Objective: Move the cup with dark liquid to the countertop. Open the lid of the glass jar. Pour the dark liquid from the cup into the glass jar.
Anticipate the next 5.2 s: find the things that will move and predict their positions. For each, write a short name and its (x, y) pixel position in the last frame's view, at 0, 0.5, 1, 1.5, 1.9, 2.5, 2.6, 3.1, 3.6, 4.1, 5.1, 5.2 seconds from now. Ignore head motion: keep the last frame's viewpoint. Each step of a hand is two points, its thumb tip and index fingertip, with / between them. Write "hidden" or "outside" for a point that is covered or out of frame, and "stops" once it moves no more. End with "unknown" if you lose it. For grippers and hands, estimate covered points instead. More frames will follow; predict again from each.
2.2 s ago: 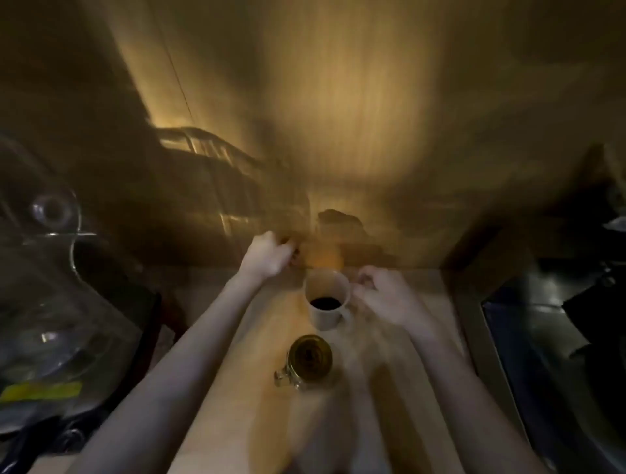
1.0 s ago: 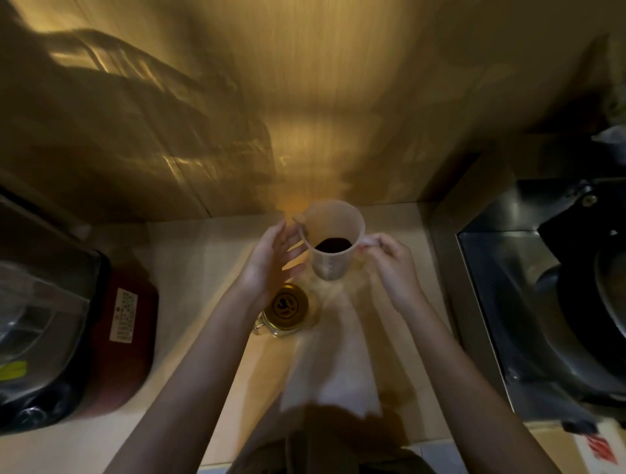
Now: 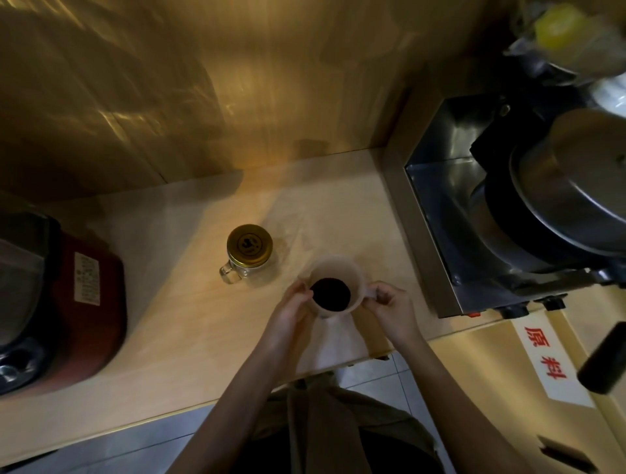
gold metal jar lid: (249, 244) (249, 244) (247, 244) (257, 212) (267, 219) (237, 184) (237, 188) (237, 193) (274, 223) (288, 231) stops
left hand: (314, 291)/(322, 278) (289, 283)/(297, 267) (271, 278)/(216, 234) (272, 267)/(241, 234) (273, 267)/(241, 237) (273, 265)/(240, 230) (274, 265)/(240, 229) (271, 256)/(236, 221) (272, 265)/(238, 230) (275, 266)/(239, 234) (276, 273)/(249, 235) (276, 273)/(248, 236)
right hand: (363, 302)/(358, 297) (366, 265)/(353, 267) (241, 262)/(248, 210) (235, 205)/(246, 197) (296, 228)/(301, 201) (251, 215)/(239, 180) (247, 208)/(241, 172) (242, 218)/(242, 182) (274, 243)/(271, 210) (291, 252)/(289, 213) (350, 282)/(357, 277) (350, 284)/(358, 301)

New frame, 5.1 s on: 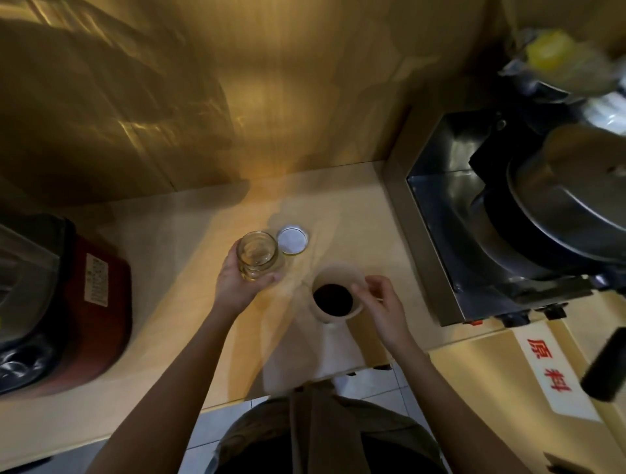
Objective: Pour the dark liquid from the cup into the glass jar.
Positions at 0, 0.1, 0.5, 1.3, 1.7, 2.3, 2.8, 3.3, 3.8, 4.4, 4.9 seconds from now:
translucent plastic measuring cup: (336, 292) (337, 293) (330, 277) (315, 240) (325, 221) (316, 104) (278, 82) (272, 64) (264, 48) (259, 34) (257, 21)
glass jar with handle: (258, 255) (258, 256) (259, 256) (263, 253) (261, 246) (234, 189) (234, 176) (244, 171) (247, 165) (249, 160) (252, 159)
left hand: (281, 276)/(256, 240) (281, 276)/(254, 241) (282, 276)/(230, 239) (246, 269)/(249, 277) (241, 237)/(241, 256) (206, 142)/(205, 180) (193, 119)/(177, 175) (197, 117)/(188, 173) (194, 115)/(205, 164) (193, 110)/(212, 154) (196, 111)/(214, 152)
right hand: (354, 287)/(360, 283) (354, 289)/(361, 307) (347, 272)/(357, 291) (335, 232)/(340, 249) (348, 193)/(353, 221) (309, 34)/(338, 76) outside/(306, 35) outside/(286, 11) outside outside outside

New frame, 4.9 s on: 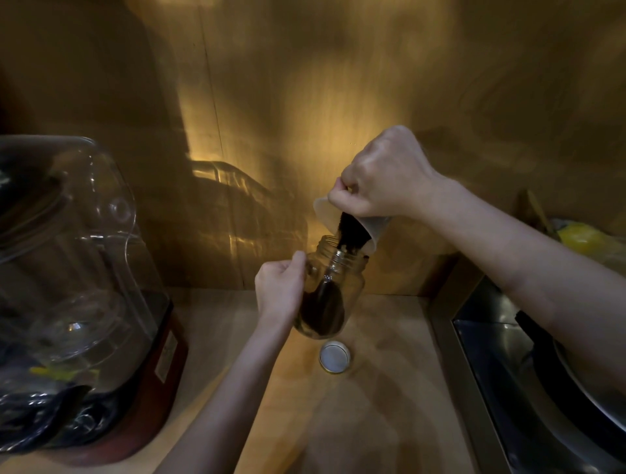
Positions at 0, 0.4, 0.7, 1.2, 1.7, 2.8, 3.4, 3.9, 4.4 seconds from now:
translucent plastic measuring cup: (358, 217) (355, 219) (352, 219) (347, 215) (349, 208) (348, 201) (353, 210) (368, 296) (376, 328)
glass jar with handle: (331, 288) (328, 288) (324, 289) (323, 290) (323, 290) (323, 296) (322, 304) (310, 333) (304, 369)
left hand: (301, 251)/(306, 279) (299, 251)/(305, 278) (298, 256)/(298, 278) (293, 258)/(294, 283) (293, 260)/(294, 283) (295, 266)/(298, 287) (293, 275)/(299, 295) (279, 315)/(288, 334) (275, 362)/(286, 373)
right hand: (337, 171)/(366, 194) (335, 173)/(364, 197) (330, 179)/(361, 201) (326, 183)/(355, 204) (322, 185)/(355, 206) (316, 201)/(345, 219) (327, 212)/(354, 232) (390, 275)/(390, 293) (402, 328)/(392, 348)

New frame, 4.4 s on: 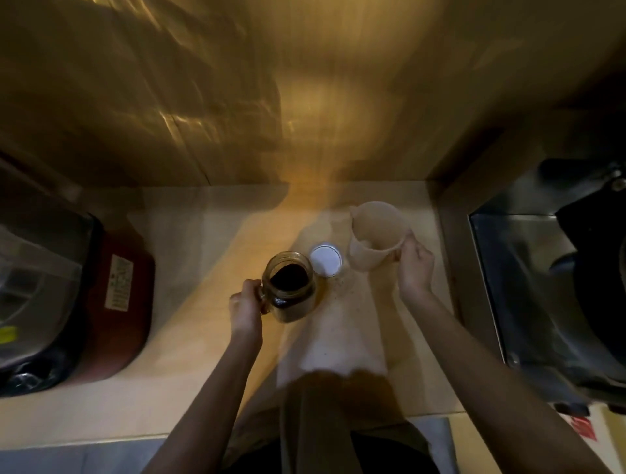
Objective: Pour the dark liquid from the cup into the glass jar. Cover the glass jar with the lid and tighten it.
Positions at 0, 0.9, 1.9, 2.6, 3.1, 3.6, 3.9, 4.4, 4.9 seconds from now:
glass jar with handle: (290, 286) (291, 295) (288, 297) (283, 303) (280, 302) (277, 302) (278, 302) (274, 303) (286, 299)
gold metal jar lid: (326, 260) (323, 258) (288, 281) (288, 292) (285, 289) (284, 288) (286, 289) (283, 288) (286, 293)
left hand: (255, 281)/(268, 295) (257, 281)/(274, 296) (261, 279)/(269, 305) (284, 322)/(271, 307) (292, 323)/(267, 320) (291, 324)/(272, 313) (293, 323)/(272, 307) (296, 324)/(272, 318) (292, 320)/(272, 297)
right hand: (408, 231)/(394, 256) (333, 266)/(331, 287) (292, 299)/(293, 278) (283, 321)/(267, 262) (279, 321)/(279, 263) (269, 313)/(287, 262) (274, 316)/(285, 262) (268, 308)/(287, 262) (276, 296)/(319, 293)

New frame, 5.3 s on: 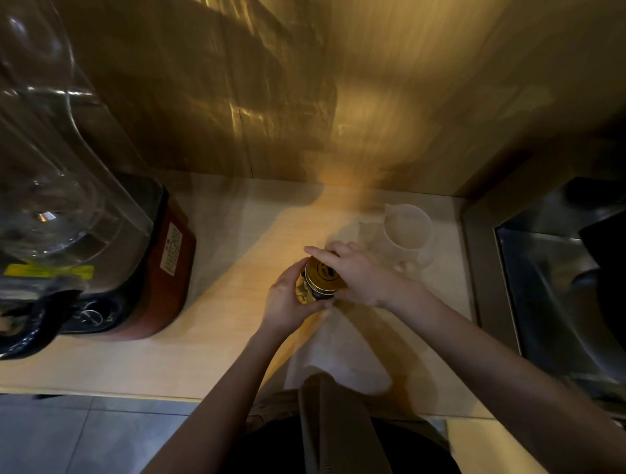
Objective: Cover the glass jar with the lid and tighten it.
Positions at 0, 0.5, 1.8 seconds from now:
left hand: (335, 303)/(307, 258) (332, 303)/(309, 256) (324, 302)/(319, 250)
right hand: (328, 296)/(306, 243) (330, 300)/(307, 246) (322, 289)/(327, 236)

